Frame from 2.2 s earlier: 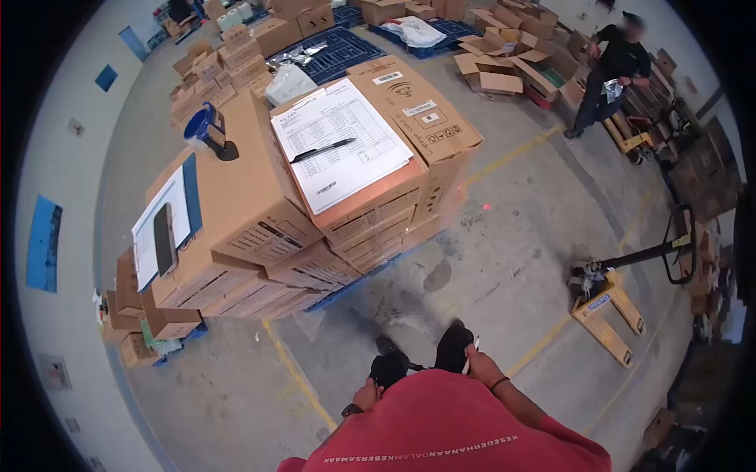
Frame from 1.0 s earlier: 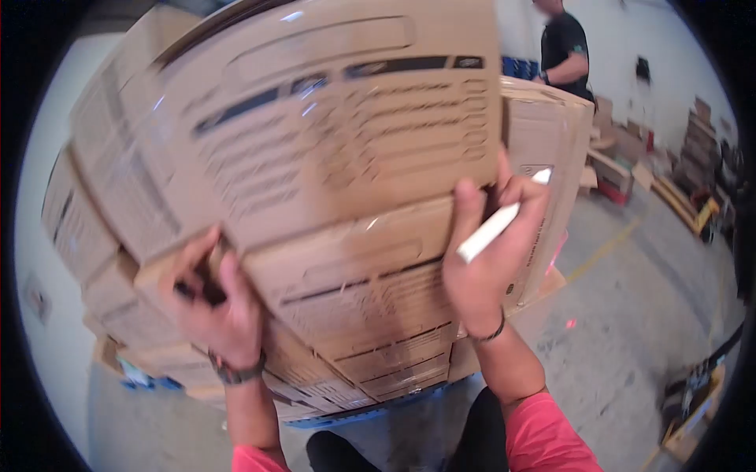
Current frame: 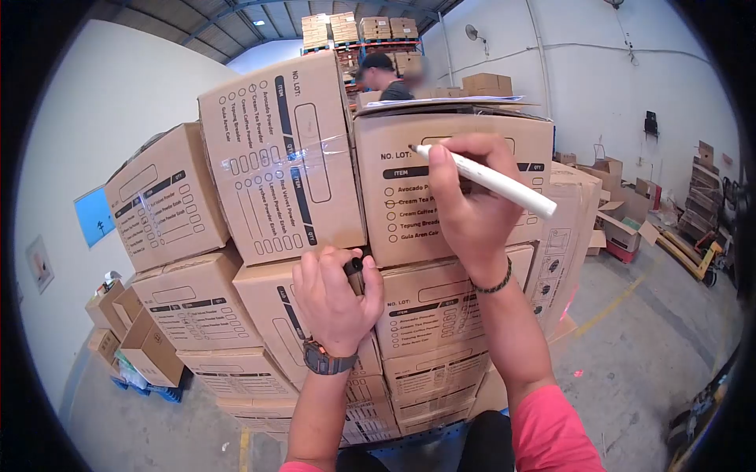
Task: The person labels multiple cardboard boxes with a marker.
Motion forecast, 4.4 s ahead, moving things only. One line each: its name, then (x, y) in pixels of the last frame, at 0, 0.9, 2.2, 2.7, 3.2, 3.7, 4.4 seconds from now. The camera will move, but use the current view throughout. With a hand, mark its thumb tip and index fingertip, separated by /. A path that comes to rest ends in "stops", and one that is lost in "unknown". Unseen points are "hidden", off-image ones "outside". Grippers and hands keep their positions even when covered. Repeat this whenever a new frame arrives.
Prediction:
white marker: (484, 178) (462, 164) (458, 165) (465, 162) (468, 159) (480, 158) (489, 164)
right hand: (432, 150)/(448, 139) (409, 135)/(420, 128) (403, 133)/(410, 130) (410, 126)/(418, 125) (422, 126)/(427, 124) (428, 126)/(433, 124) (437, 127)/(443, 129)

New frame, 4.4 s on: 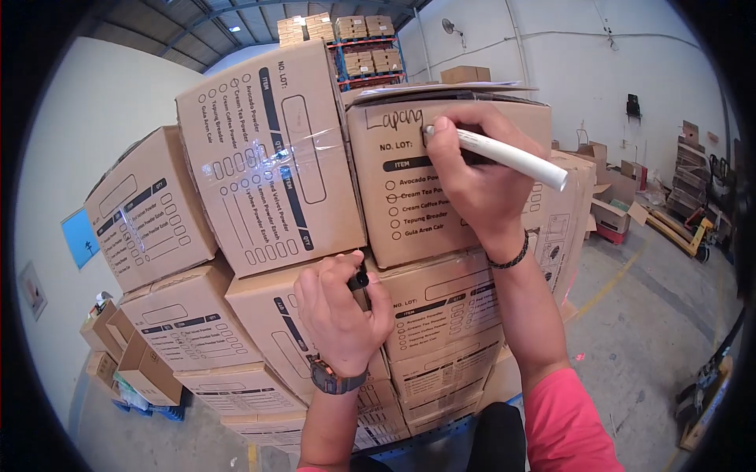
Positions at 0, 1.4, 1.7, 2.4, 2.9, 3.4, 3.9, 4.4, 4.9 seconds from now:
white marker: (497, 152) (518, 148) (519, 150) (534, 146) (547, 141) (549, 141) (556, 141) stops
black marker cap: (358, 280) (354, 278) (352, 280) (348, 280) (345, 280) (344, 279) (340, 280) stops
left hand: (362, 275)/(355, 259) (378, 268)/(355, 259) stops
right hand: (440, 115)/(445, 117) (473, 114)/(481, 111) (476, 114)/(482, 112) (489, 109)/(494, 109) (501, 104)/(503, 106) (511, 103)/(511, 107) (519, 107)/(517, 106) (522, 106)/(522, 112) (528, 109)/(528, 107)

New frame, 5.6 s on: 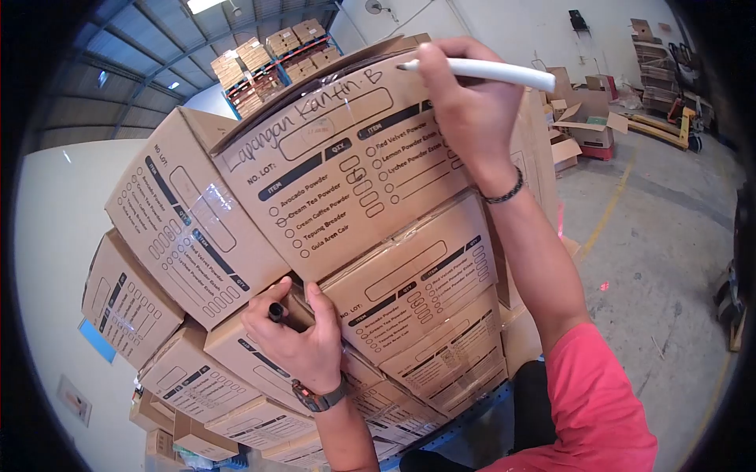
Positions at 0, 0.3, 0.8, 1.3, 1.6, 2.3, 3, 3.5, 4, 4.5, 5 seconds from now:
white marker: (478, 70) (473, 94) (478, 93) (488, 84) (489, 80) (491, 82) (494, 83) (503, 83) (432, 305) (371, 340) (383, 328)
black marker cap: (276, 312) (275, 312) (273, 312) (270, 312) (271, 312) (270, 312) (270, 311) (270, 309) (275, 287) (287, 306) (292, 312)
right hand: (415, 53)/(419, 61) (415, 75)/(421, 77) (421, 67)/(426, 72) (437, 63)/(435, 74) (441, 58)/(442, 66) (441, 60)/(440, 73) (447, 58)/(446, 71) (462, 59)/(459, 75) (394, 285)/(405, 271) (347, 322)/(327, 309) (357, 311)/(338, 301)

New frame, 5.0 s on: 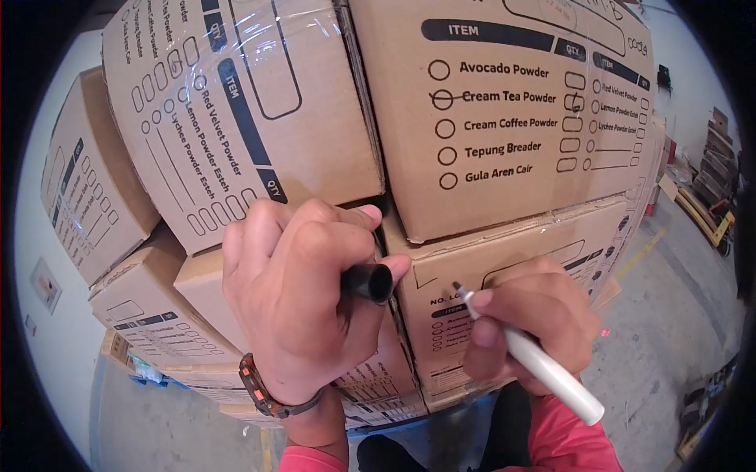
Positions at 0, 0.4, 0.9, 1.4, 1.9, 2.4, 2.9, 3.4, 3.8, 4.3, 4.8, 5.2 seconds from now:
white marker: (528, 353) (501, 352) (502, 362) (516, 346) (526, 351) (531, 346) (548, 336) (551, 347) (565, 324) (570, 331) (582, 319) (588, 311)
black marker cap: (370, 282) (367, 281) (371, 276) (363, 274) (357, 273) (349, 274) (342, 275) (342, 270) (334, 271) (327, 268) stops
left hand: (408, 254)/(350, 252) (368, 245)/(348, 256) (365, 243)/(349, 253) (378, 250)/(349, 254) (377, 249)/(348, 252) (375, 253)/(348, 246) (387, 256)/(351, 246) (384, 255)/(353, 242) (382, 256)/(352, 238) (385, 255)/(354, 242) (399, 257)/(350, 251) (401, 257)/(352, 251)
right hand: (469, 304)/(473, 289) (448, 310)/(443, 288) (453, 305)/(449, 296) (467, 298)/(469, 287) (479, 290)/(479, 282) (481, 286)/(491, 280) (504, 282)/(514, 271) (509, 281)/(514, 278) (527, 276)/(531, 267) (537, 267)/(536, 266) (538, 267)/(549, 263) (537, 260)/(551, 259)

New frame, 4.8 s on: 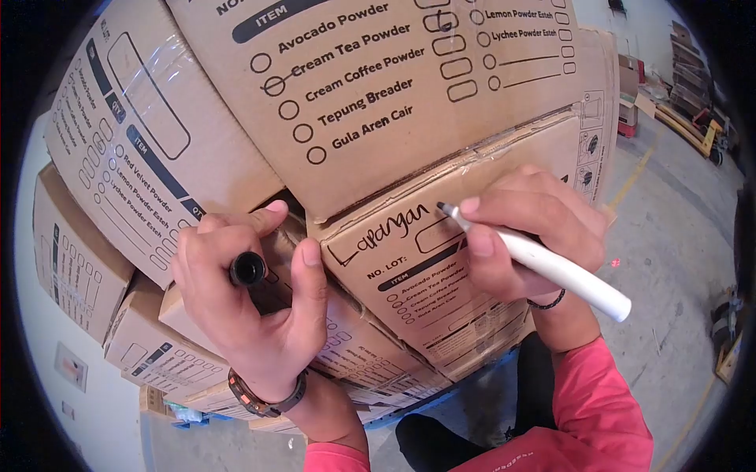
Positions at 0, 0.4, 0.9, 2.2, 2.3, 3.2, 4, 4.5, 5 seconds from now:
white marker: (539, 260) (545, 248) (547, 252) (593, 224) (585, 227) (595, 218) (598, 230) (581, 248) (581, 246)
black marker cap: (248, 269) (244, 270) (242, 271) (239, 270) (239, 270) (233, 270) (229, 271) stops
right hand: (469, 211)/(475, 204) (466, 204)/(477, 198) (485, 195)/(495, 194) (542, 168)/(542, 171) (535, 169)/(539, 171) (548, 159)/(550, 165) (543, 181)/(547, 187) (523, 202)/(528, 203) (537, 190)/(541, 192)

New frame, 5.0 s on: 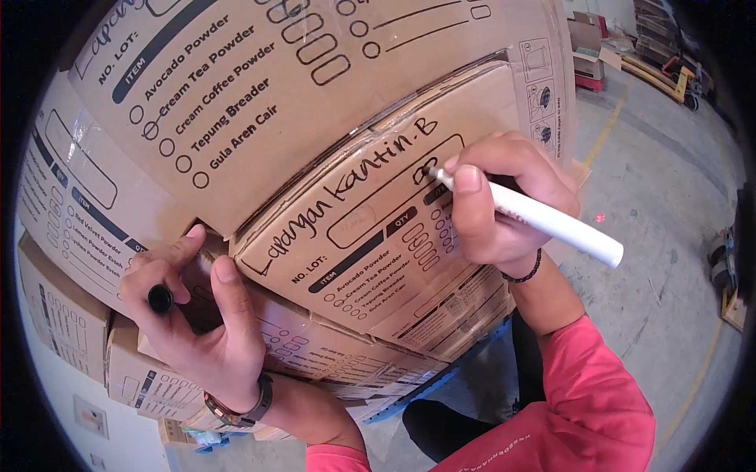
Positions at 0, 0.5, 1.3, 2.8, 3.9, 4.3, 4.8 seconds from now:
white marker: (529, 214) (544, 198) (551, 185) (546, 268) (455, 354) (428, 358) (423, 362)
black marker cap: (161, 299) (158, 300) (157, 302) (276, 410) hidden hidden hidden
left hand: (223, 258)/(182, 270) (223, 258)/(183, 270) (222, 254)/(182, 266) (300, 352)/(283, 379) (513, 362)/(515, 358) (495, 353)/(494, 349) (505, 355)/(507, 337)
right hand: (462, 157)/(469, 158) (471, 149)/(478, 155) (501, 136)/(502, 142) (519, 280)/(511, 252) (415, 341)/(428, 330) (398, 343)/(407, 336) (391, 345)/(390, 340)

